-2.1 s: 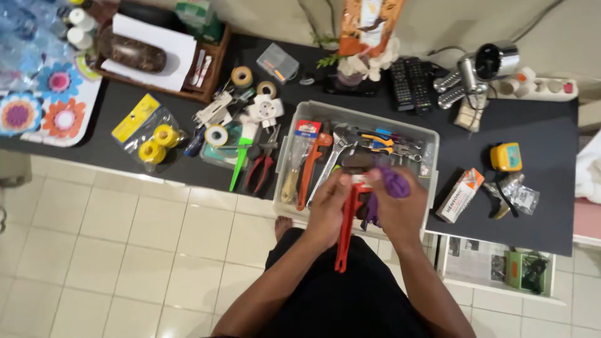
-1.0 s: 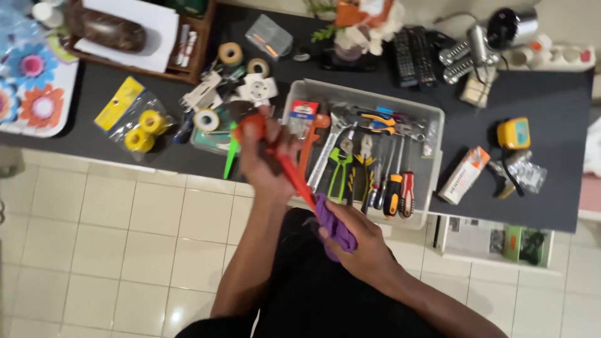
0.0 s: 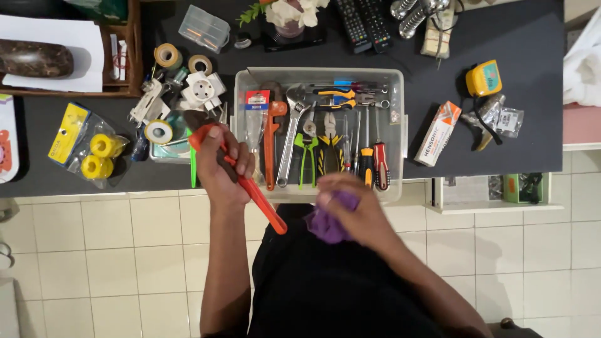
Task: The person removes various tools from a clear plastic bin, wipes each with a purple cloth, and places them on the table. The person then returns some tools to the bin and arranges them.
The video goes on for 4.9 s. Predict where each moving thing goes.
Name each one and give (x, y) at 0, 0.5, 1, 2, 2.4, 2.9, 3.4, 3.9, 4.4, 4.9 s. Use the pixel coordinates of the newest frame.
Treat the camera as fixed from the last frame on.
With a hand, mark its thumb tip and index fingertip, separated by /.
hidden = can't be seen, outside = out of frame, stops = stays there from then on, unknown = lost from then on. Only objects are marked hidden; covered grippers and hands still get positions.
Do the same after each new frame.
red pipe wrench: (239, 176) (251, 192) (195, 197) (203, 202) (213, 201) (222, 204) (267, 195) (375, 171) (384, 151) (381, 147)
purple cloth: (331, 218) (271, 170) (210, 169) (222, 178) (232, 176) (241, 177) (290, 169) (430, 217) (401, 205) (390, 194)
stars-and-stripes screwdriver: (380, 160) (380, 160) (339, 160) (282, 159) (294, 153) stops
orange and black screwdriver: (366, 167) (366, 167) (366, 167) (366, 167) (365, 171) (311, 172) (315, 164) (319, 154) stops
left hand: (216, 131)/(225, 133) (261, 154)/(247, 148) (188, 159)/(180, 149) (200, 161)/(195, 155) (208, 160)/(205, 154) (218, 161)/(212, 154) (281, 148)/(269, 141) (408, 147)/(380, 142) (407, 134)/(378, 127) (398, 139)/(382, 140)
right hand: (321, 199)/(320, 196) (306, 149)/(286, 125) (385, 159)/(390, 155) (284, 152)/(298, 149) (364, 166)/(374, 159) (313, 163)/(318, 158) (321, 142)/(310, 130) (456, 198)/(437, 222) (381, 195)/(383, 181) (368, 183)/(377, 170)

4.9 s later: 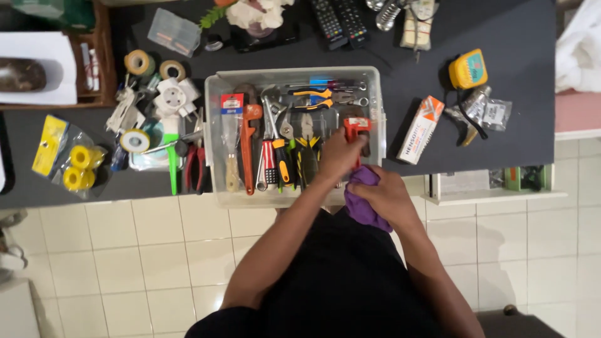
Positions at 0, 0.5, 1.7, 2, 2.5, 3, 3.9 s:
red pipe wrench: (356, 150) (348, 151) (359, 179) (356, 177) (357, 173) (357, 176) (376, 167)
purple cloth: (366, 197) (357, 193) (368, 233) (368, 235) (367, 228) (369, 228) (385, 225)
small yellow and blue pliers: (316, 99) (316, 99) (279, 104) (259, 100) stops
left hand: (371, 141)/(359, 142) (343, 168)/(347, 161) (278, 112)/(277, 99) (327, 85)/(332, 75) (313, 97)/(332, 79) (272, 95)/(286, 72) (346, 90)/(355, 70)
right hand: (343, 187)/(354, 173) (339, 178)/(352, 173) (353, 218)/(365, 218) (349, 222)/(362, 221) (362, 210)/(359, 206) (363, 212)/(360, 209) (384, 203)/(377, 190)

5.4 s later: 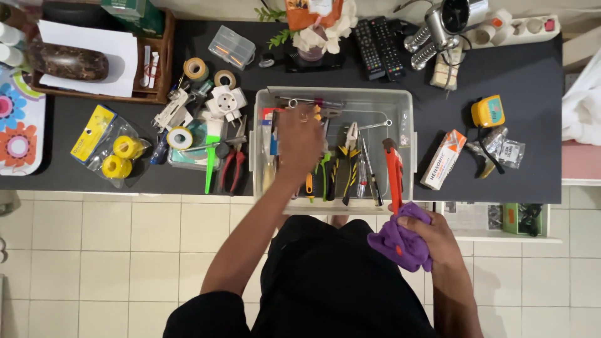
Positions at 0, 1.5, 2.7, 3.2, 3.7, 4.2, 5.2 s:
red pipe wrench: (395, 186) (399, 186) (400, 190) (384, 184) (374, 157) (372, 160) (386, 144)
purple cloth: (402, 238) (407, 235) (406, 242) (394, 230) (373, 204) (420, 263) (425, 192)
silver ring spanner: (374, 126) (374, 126) (374, 126) (362, 120) (361, 111) stops
yellow and black combination pliers: (350, 160) (342, 145) (339, 155) stops
left hand: (317, 125)/(314, 115) (356, 183)/(354, 181) (367, 176)/(371, 165) (362, 141)/(364, 137) (373, 170)/(372, 149) (376, 175)/(370, 153) (398, 190)/(394, 177)
right hand: (385, 221)/(397, 224) (391, 220)/(401, 223) (392, 225)/(404, 230) (378, 214)/(392, 221) (362, 182)/(371, 178) (402, 250)/(401, 242) (420, 183)/(416, 164)

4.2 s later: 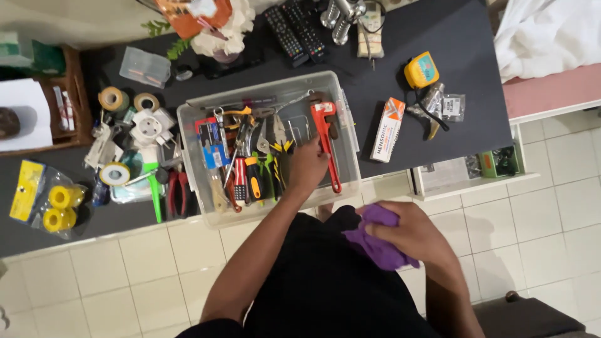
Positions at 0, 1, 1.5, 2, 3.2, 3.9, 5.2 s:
red pipe wrench: (326, 141) (335, 127) stops
purple cloth: (380, 238) (371, 166) (295, 163) (254, 197) (361, 170) (361, 160) (438, 152)
blue-handled screwdriver: (100, 188) (100, 188) (100, 188) hidden (338, 181) (329, 177) (342, 185)
left hand: (332, 156)/(322, 135) (345, 169)/(343, 155) (246, 192)/(255, 170) (93, 197)/(83, 184) (347, 197)/(340, 174) (337, 190)/(327, 171) (348, 213)/(345, 200)
right hand: (360, 229)/(359, 222) (362, 158)/(356, 139) (289, 155)/(288, 139) (246, 184)/(252, 166) (353, 158)/(349, 132) (358, 150)/(372, 129) (442, 119)/(445, 123)

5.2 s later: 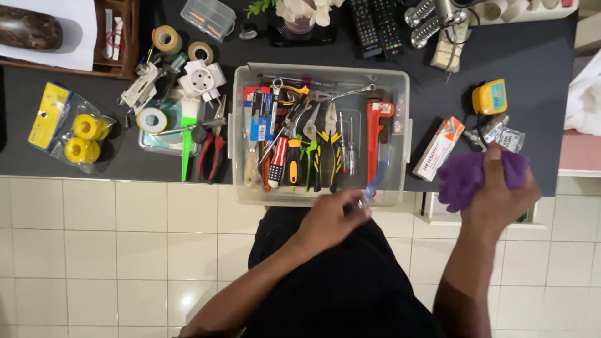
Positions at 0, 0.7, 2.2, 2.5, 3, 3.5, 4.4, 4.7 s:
purple cloth: (477, 177) (447, 190) (309, 222) (281, 212) (290, 199) (376, 168) (401, 168) (433, 137)
blue-handled screwdriver: (373, 186) (360, 133) (355, 148) stops
long clear-handled screwdriver: (194, 128) (194, 128) (202, 126) (210, 118) (199, 104) (308, 175) (358, 138) (364, 164)
left hand: (371, 214)/(368, 200) (365, 155)/(361, 163) (162, 147)/(167, 149) (174, 127)/(177, 126) (151, 127)/(154, 123) (273, 194)/(282, 182) (357, 175)/(357, 160) (340, 196)/(344, 178)
right hand: (492, 147)/(492, 151) (455, 165)/(455, 158) (310, 195)/(322, 186) (280, 185)/(291, 178) (298, 174)/(303, 163) (361, 139)/(383, 116) (426, 148)/(416, 127) (452, 114)/(464, 110)

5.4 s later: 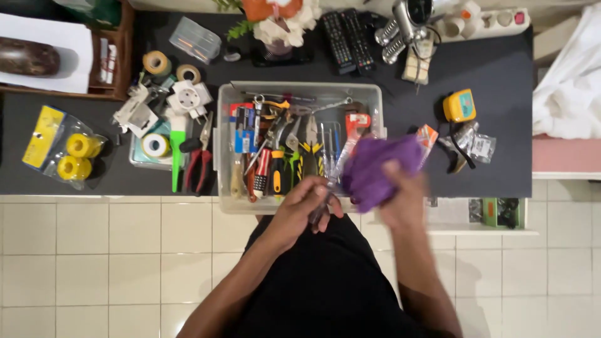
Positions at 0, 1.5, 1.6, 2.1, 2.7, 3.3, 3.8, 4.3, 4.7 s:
purple cloth: (380, 170) (368, 216) (367, 213) (381, 212) (396, 206) (380, 204) (288, 221) (278, 236) (275, 233)
long clear-handled screwdriver: (336, 174) (333, 177) (331, 180) (304, 148) (349, 154) (353, 151) stops
white plastic bracket: (136, 112) (136, 112) (136, 112) (136, 112) (136, 112) (136, 112) (136, 112) (151, 108) (152, 108)
left hand: (320, 187)/(330, 183) (344, 189)/(345, 182) (347, 192)/(349, 187) (298, 140)/(299, 137) (351, 151)/(345, 163) (262, 156)/(263, 161) (171, 153)/(149, 133) (154, 124)/(137, 107) (133, 124)/(136, 123)
right hand: (380, 151)/(391, 137) (366, 194)/(362, 206) (356, 203)/(358, 199) (358, 211)/(365, 201) (379, 197)/(386, 186) (366, 193)/(373, 183) (273, 211)/(282, 197) (264, 224)/(277, 211) (261, 222)/(274, 208)

